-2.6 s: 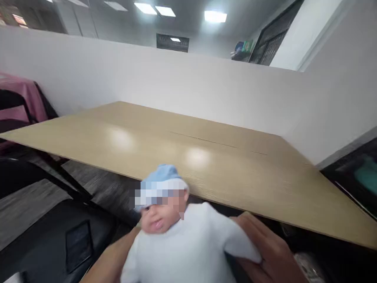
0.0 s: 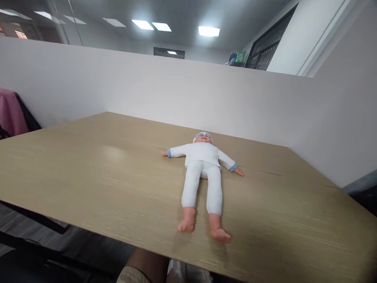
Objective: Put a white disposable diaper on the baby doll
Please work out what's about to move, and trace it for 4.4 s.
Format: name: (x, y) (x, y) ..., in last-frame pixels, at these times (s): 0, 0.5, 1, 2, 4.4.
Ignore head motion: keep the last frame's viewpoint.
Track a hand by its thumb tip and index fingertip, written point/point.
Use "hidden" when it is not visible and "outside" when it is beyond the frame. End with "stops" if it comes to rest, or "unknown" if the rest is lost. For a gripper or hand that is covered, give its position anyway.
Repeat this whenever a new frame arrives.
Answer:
white disposable diaper: (187, 273) outside outside (193, 264) (195, 199)

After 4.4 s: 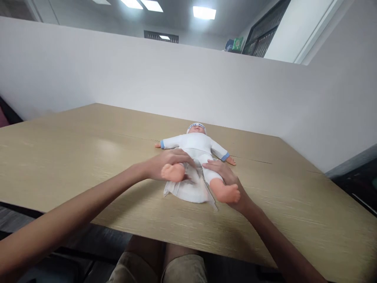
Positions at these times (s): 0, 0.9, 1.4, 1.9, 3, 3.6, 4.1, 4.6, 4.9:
white disposable diaper: (188, 187) (190, 183) (196, 156) (195, 160) (194, 164) (194, 160) (189, 162) stops
left hand: (190, 179)/(197, 170) (176, 197)/(180, 184) (187, 140)/(185, 144) (189, 142)/(186, 148) (212, 166)/(211, 153) (180, 152)/(182, 150) (171, 161)/(165, 160) (186, 143)/(181, 151) (185, 142)/(184, 144)
right hand: (214, 175)/(204, 165) (201, 200)/(197, 183) (212, 148)/(209, 151) (207, 147)/(206, 151) (210, 150)/(214, 159) (209, 161)/(205, 151) (184, 150)/(184, 149) (183, 151)/(183, 140) (188, 143)/(185, 139)

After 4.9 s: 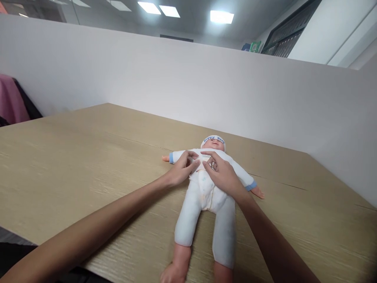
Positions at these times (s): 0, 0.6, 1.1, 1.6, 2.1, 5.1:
baby doll in white outfit: (209, 176) (209, 176) (209, 176) (209, 176) (209, 176) outside
white disposable diaper: (208, 186) (206, 187) (212, 189) (213, 189) (211, 190) outside
left hand: (201, 158)/(198, 159) (198, 178)/(196, 176) (207, 206)/(195, 202) (207, 207)/(203, 206) (202, 202)/(192, 192) outside
right hand: (205, 161)/(201, 154) (215, 184)/(210, 180) (215, 210)/(217, 211) (213, 212)/(215, 213) (218, 206)/(228, 202) outside

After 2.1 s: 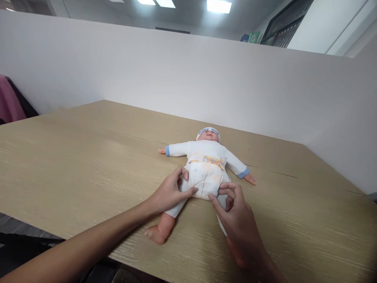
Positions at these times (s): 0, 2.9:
baby doll in white outfit: (207, 162) outside
white disposable diaper: (205, 178) outside
left hand: (196, 189)/(187, 181) outside
right hand: (211, 192)/(221, 189) outside

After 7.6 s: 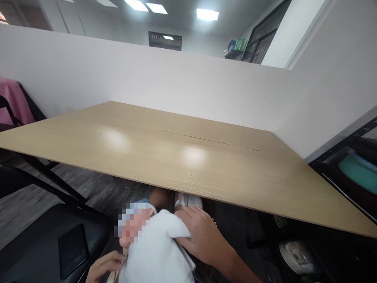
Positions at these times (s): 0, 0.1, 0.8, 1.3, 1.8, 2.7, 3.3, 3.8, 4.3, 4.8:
baby doll in white outfit: (158, 263) (155, 264) (204, 214) (197, 178) (198, 148) (199, 140) stops
white disposable diaper: (188, 201) (188, 201) (188, 201) (188, 201) (188, 201) (188, 201) (188, 201) (192, 238) (197, 213) (193, 207)
right hand: (176, 234)/(175, 224) (176, 236)/(173, 224) (227, 188)/(228, 187) (220, 167)/(222, 169) (214, 142)/(218, 145) (217, 141)/(222, 136) unknown

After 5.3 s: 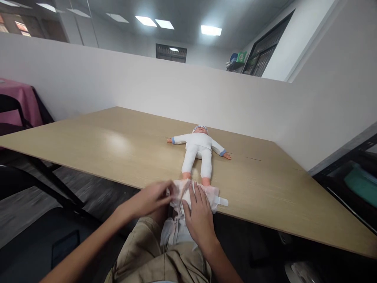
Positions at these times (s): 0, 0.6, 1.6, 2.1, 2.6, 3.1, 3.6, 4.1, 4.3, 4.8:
baby doll in white outfit: (199, 147) (199, 147) (201, 137) (205, 138) (200, 140) (197, 145) stops
white disposable diaper: (186, 211) (187, 207) (190, 190) (192, 178) (193, 164) (193, 164) (193, 164) (194, 164) (195, 159) (197, 145)
left hand: (175, 196)/(176, 195) (187, 177)/(209, 180) (207, 143)/(217, 138) (205, 140)/(213, 134) (203, 150)/(213, 144) (176, 166)/(187, 163) (174, 168)/(186, 168) (183, 171)/(185, 168) (185, 163)/(186, 162) (194, 133)/(190, 136)
right hand: (185, 200)/(189, 183) (186, 202)/(190, 183) (188, 177)/(190, 163) unknown

